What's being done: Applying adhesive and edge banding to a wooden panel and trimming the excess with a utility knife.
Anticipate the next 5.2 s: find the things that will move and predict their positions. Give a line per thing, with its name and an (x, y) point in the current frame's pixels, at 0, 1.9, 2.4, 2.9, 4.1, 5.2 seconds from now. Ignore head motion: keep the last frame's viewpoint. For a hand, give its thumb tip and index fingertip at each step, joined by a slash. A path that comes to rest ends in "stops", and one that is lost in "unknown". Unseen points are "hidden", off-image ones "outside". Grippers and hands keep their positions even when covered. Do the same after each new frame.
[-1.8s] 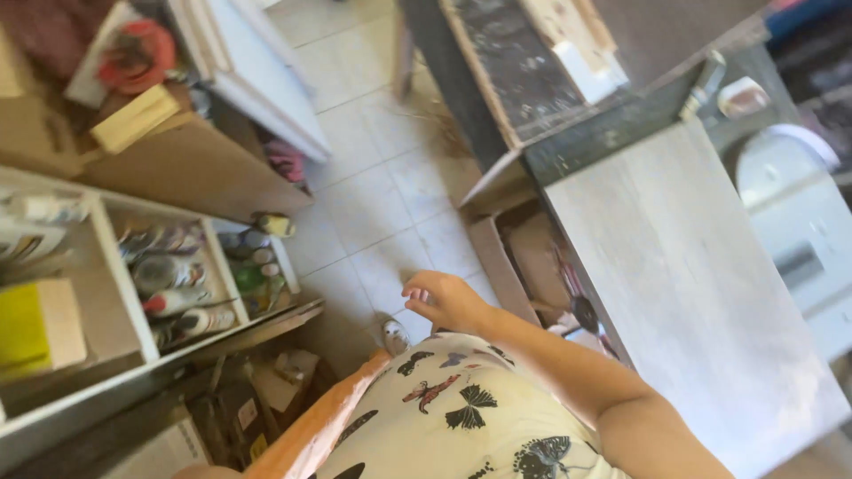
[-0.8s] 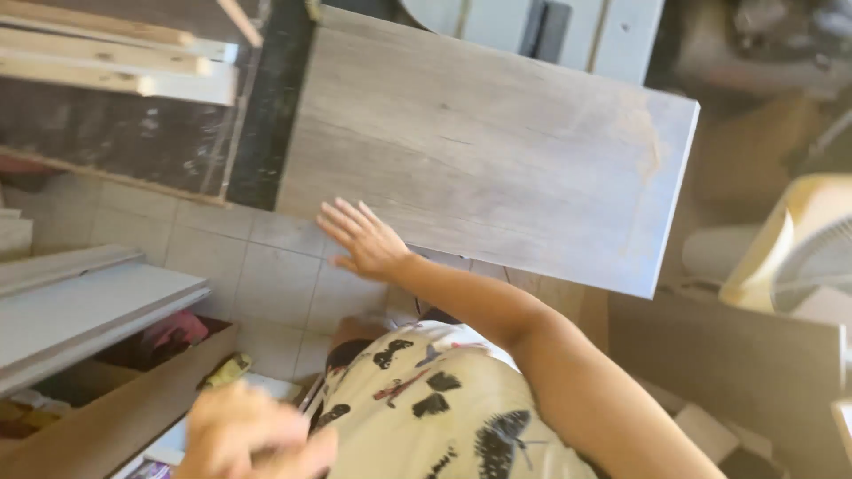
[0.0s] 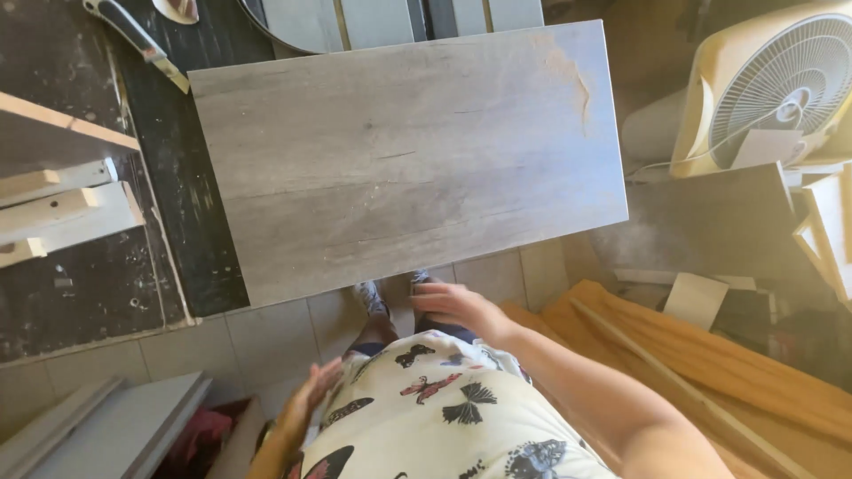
grey wood-grain edge banding strip: hidden outside outside outside (472, 177) (562, 201)
left hand: (314, 368)/(341, 362) (600, 223)/(626, 188) (615, 165)/(609, 180) (297, 41)/(298, 49) (448, 67)/(418, 61) (525, 169)/(521, 177)
right hand: (452, 284)/(417, 288) (607, 146)/(540, 150) (714, 101)/(692, 111) (593, 280)/(560, 280) (500, 247)/(501, 208) (604, 199)/(590, 168)

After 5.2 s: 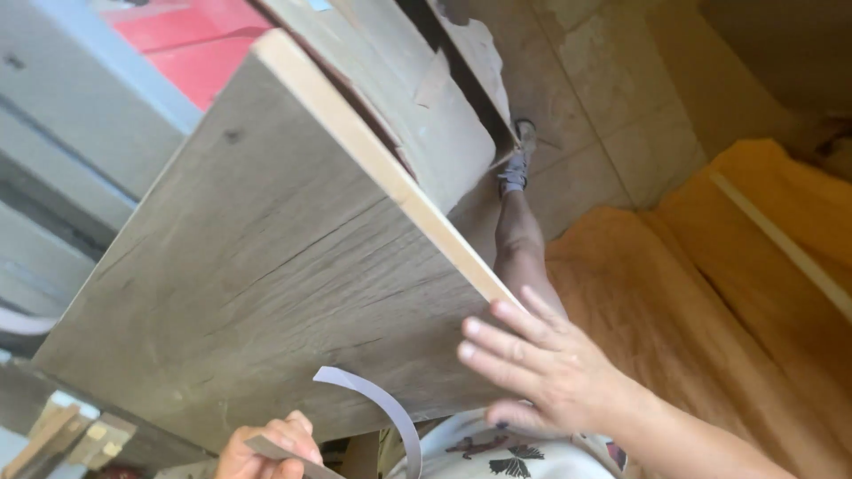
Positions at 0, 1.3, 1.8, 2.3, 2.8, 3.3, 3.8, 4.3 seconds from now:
grey wood-grain edge banding strip: (407, 439) outside (396, 400) (449, 287) (452, 253) (470, 261) (460, 246) (431, 247)
left hand: (296, 467)/(309, 459) outside (229, 277)/(148, 261) (283, 76)/(233, 14) (290, 48)/outside (278, 44)/(273, 23) (269, 50)/(260, 26) (251, 59)/(262, 33)
right hand: (488, 421)/(462, 350) outside (565, 400)/(566, 402) (569, 380)/(563, 379) (560, 382)/(568, 381) (567, 386)/(577, 382) (574, 386)/(583, 382) (575, 383)/(586, 363)

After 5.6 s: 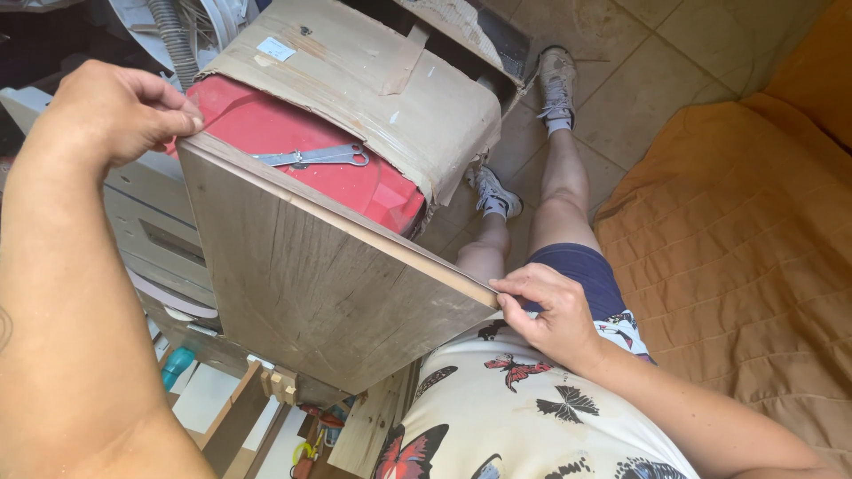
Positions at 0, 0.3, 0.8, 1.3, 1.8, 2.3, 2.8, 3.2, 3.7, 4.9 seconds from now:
left hand: (197, 125)/(195, 126) (196, 124)/(190, 126) (188, 136)/(187, 120) (198, 135)/(186, 116) (194, 137)/(116, 63) (197, 127)/(187, 122) (187, 126)/(180, 123) (187, 124)/(178, 123) (188, 127)/(184, 120) (218, 132)/(202, 131)
right hand: (501, 294)/(493, 287) (495, 298)/(492, 289) (489, 308)/(495, 289) (490, 311)/(493, 291) (489, 310)/(494, 291) (489, 311)/(497, 293) (494, 317)/(499, 297) (506, 309)/(494, 308) (496, 312)/(496, 314) (490, 301)/(486, 295)

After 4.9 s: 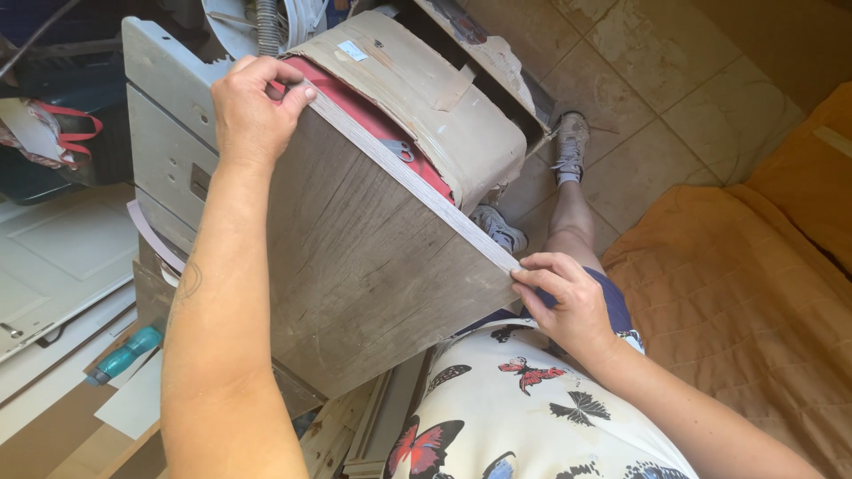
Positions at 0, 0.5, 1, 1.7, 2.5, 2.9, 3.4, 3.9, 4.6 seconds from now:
grey wood-grain edge banding strip: (410, 181) (410, 180) (410, 181) (414, 183) (408, 186) (416, 190) (377, 204) (358, 334) (459, 346)
left hand: (312, 88)/(301, 83) (324, 98)/(304, 80) (314, 94)/(306, 77) (310, 91)/(296, 76) (302, 91)/(306, 88) (313, 101)/(317, 89) (257, 166)/(240, 148) (280, 313)/(300, 308) (458, 398)/(466, 394)
right hand: (517, 284)/(516, 276) (517, 283)/(517, 275) (514, 285)/(519, 279) (514, 285)/(525, 274) (510, 286)/(516, 269) (512, 287)/(517, 271) (511, 308)/(507, 300) (436, 380)/(435, 372) (442, 346)/(429, 340)

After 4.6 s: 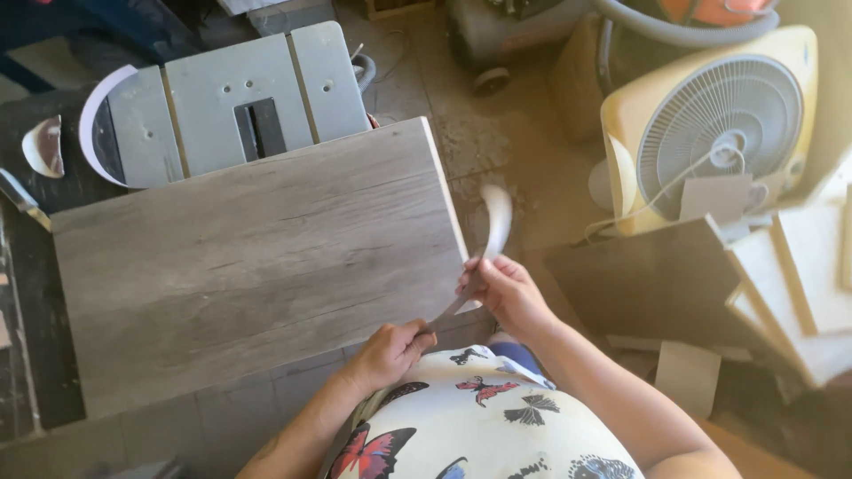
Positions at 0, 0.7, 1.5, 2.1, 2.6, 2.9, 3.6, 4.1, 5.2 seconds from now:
grey wood-grain edge banding strip: (479, 277) (454, 246) (447, 191) (447, 212) (447, 207) (448, 206) (335, 250) (327, 243) hidden
left hand: (434, 336)/(426, 347) (447, 332)/(452, 338) (477, 290)/(481, 297) (473, 306)/(470, 325) (473, 298)/(471, 320) (477, 299)/(472, 313) (406, 303)/(402, 310) (414, 280)/(404, 290) (94, 199)/(62, 210)
right hand: (483, 262)/(466, 263) (455, 161)/(460, 155) (422, 131)/(420, 122) (419, 134)/(416, 122) (420, 133)/(419, 121) (421, 132)/(419, 122) (420, 131)/(417, 124) (419, 126)/(419, 124) (439, 121)/(437, 119)

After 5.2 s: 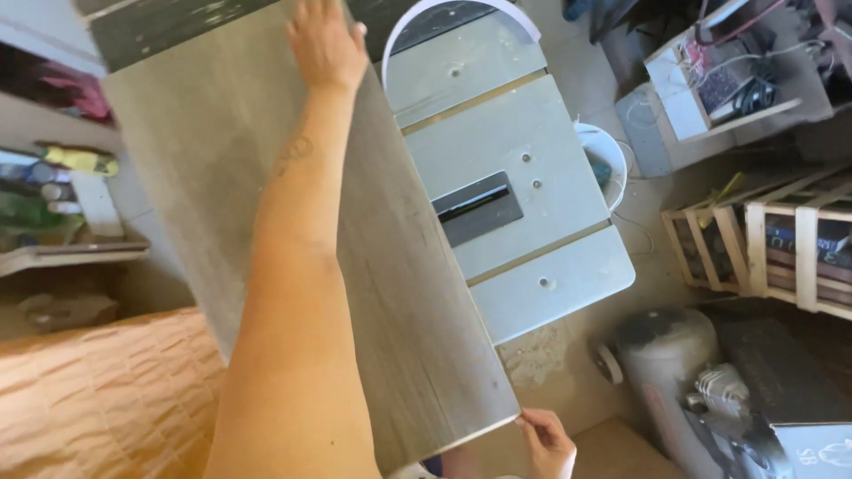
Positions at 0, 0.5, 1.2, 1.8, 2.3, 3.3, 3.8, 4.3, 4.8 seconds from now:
utility knife: hidden hidden (467, 326) outside (486, 439) (502, 433) stops
right hand: (519, 418)/(521, 415) (518, 427)/(516, 425) (585, 444)/(606, 420) outside (546, 398)/(528, 391) (515, 397)/(519, 401) stops

